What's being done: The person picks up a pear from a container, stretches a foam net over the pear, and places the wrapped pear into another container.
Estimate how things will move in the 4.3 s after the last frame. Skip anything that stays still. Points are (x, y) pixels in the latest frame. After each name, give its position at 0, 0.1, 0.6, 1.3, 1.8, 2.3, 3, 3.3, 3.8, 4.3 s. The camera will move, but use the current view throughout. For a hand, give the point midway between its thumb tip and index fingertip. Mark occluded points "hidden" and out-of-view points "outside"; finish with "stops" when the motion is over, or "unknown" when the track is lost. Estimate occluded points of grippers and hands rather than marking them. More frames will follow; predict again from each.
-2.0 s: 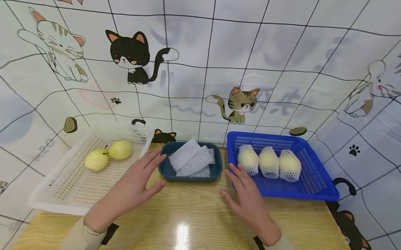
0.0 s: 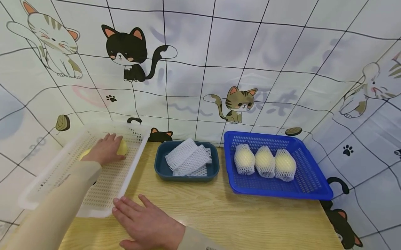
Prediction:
yellow pear: (120, 147) (120, 147) (120, 148) (118, 150) (118, 143) (133, 142) (175, 183) (183, 196) (185, 200) (186, 202)
left hand: (125, 147) (125, 148) (122, 151) (120, 152) (121, 143) (138, 140) (181, 182) (189, 195) (189, 199) (189, 199)
right hand: (119, 228) (118, 228) (119, 228) (125, 227) (161, 198) (189, 185) (198, 183) (197, 188) (195, 194) (195, 198)

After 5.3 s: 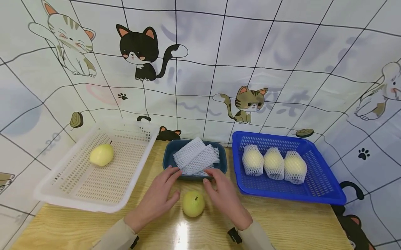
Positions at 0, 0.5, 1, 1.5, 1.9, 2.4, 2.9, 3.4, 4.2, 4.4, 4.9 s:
white foam net sleeve: (189, 151) (189, 151) (189, 151) (187, 153) (186, 157) (184, 158) (189, 157) (195, 159) (192, 186) (191, 191) (201, 198)
left hand: (183, 181) (179, 182) (180, 183) (180, 183) (180, 183) (180, 183) (180, 183) (179, 182) (185, 170) (190, 168) (202, 173)
right hand: (206, 175) (201, 154) (199, 144) (200, 142) (197, 145) (197, 147) (205, 146) (214, 149) (216, 168) (213, 170) (208, 173)

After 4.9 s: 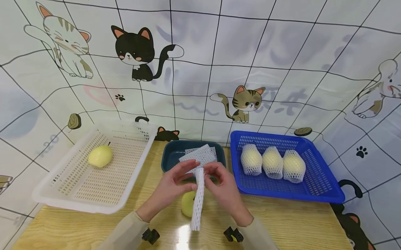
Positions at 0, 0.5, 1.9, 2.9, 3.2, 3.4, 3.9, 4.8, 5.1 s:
left hand: (199, 173) (196, 180) (191, 179) (186, 188) (186, 188) (185, 189) (184, 191) stops
right hand: (205, 173) (207, 175) (203, 185) (203, 190) (203, 190) (204, 190) (205, 190) (206, 194) (206, 194)

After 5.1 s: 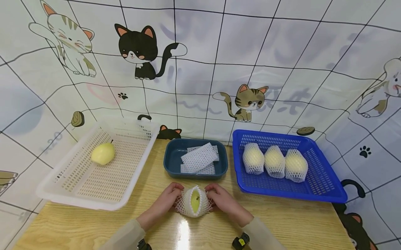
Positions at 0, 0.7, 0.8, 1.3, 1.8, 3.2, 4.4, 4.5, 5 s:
yellow pear: (195, 202) (196, 201) (195, 201) (195, 201) (196, 204) (196, 197) (192, 185) (193, 185) (197, 186)
white foam net sleeve: (195, 201) (195, 204) (195, 204) (195, 203) (196, 205) (196, 197) (192, 187) (192, 187) (197, 188)
left hand: (185, 192) (186, 197) (186, 197) (184, 198) (185, 199) (198, 198) (192, 182) (193, 182) (197, 184)
right hand: (208, 193) (208, 195) (208, 196) (211, 195) (214, 195) (202, 197) (205, 202) (205, 202) (211, 182)

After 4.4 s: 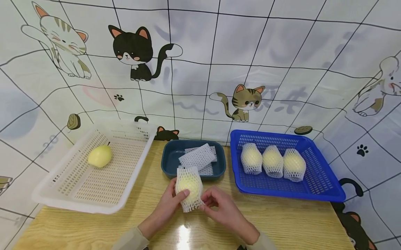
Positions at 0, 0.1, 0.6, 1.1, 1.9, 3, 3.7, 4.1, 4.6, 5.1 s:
yellow pear: (189, 187) (190, 187) (194, 188) (195, 189) (202, 187) (245, 174) (272, 163) (263, 164) (255, 174) (251, 174)
white foam net sleeve: (189, 188) (190, 188) (194, 190) (195, 190) (203, 187) (248, 175) (275, 164) (266, 165) (256, 174) (251, 175)
left hand: (190, 184) (190, 184) (194, 185) (193, 182) (197, 182) (204, 185) (229, 199) (240, 208) stops
right hand: (203, 203) (203, 204) (208, 183) (206, 181) (209, 178) (251, 167) (276, 155) (268, 155) (257, 164) (251, 170)

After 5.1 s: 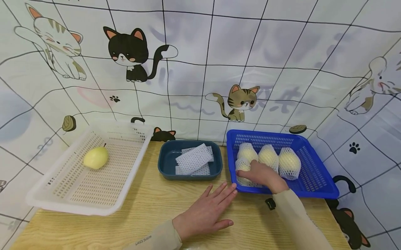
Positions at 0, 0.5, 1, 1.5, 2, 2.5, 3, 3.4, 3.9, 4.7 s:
right hand: (247, 169) (249, 171) (252, 162) (251, 161) (242, 167) (238, 169) (224, 175) (196, 182) (154, 200) (129, 209)

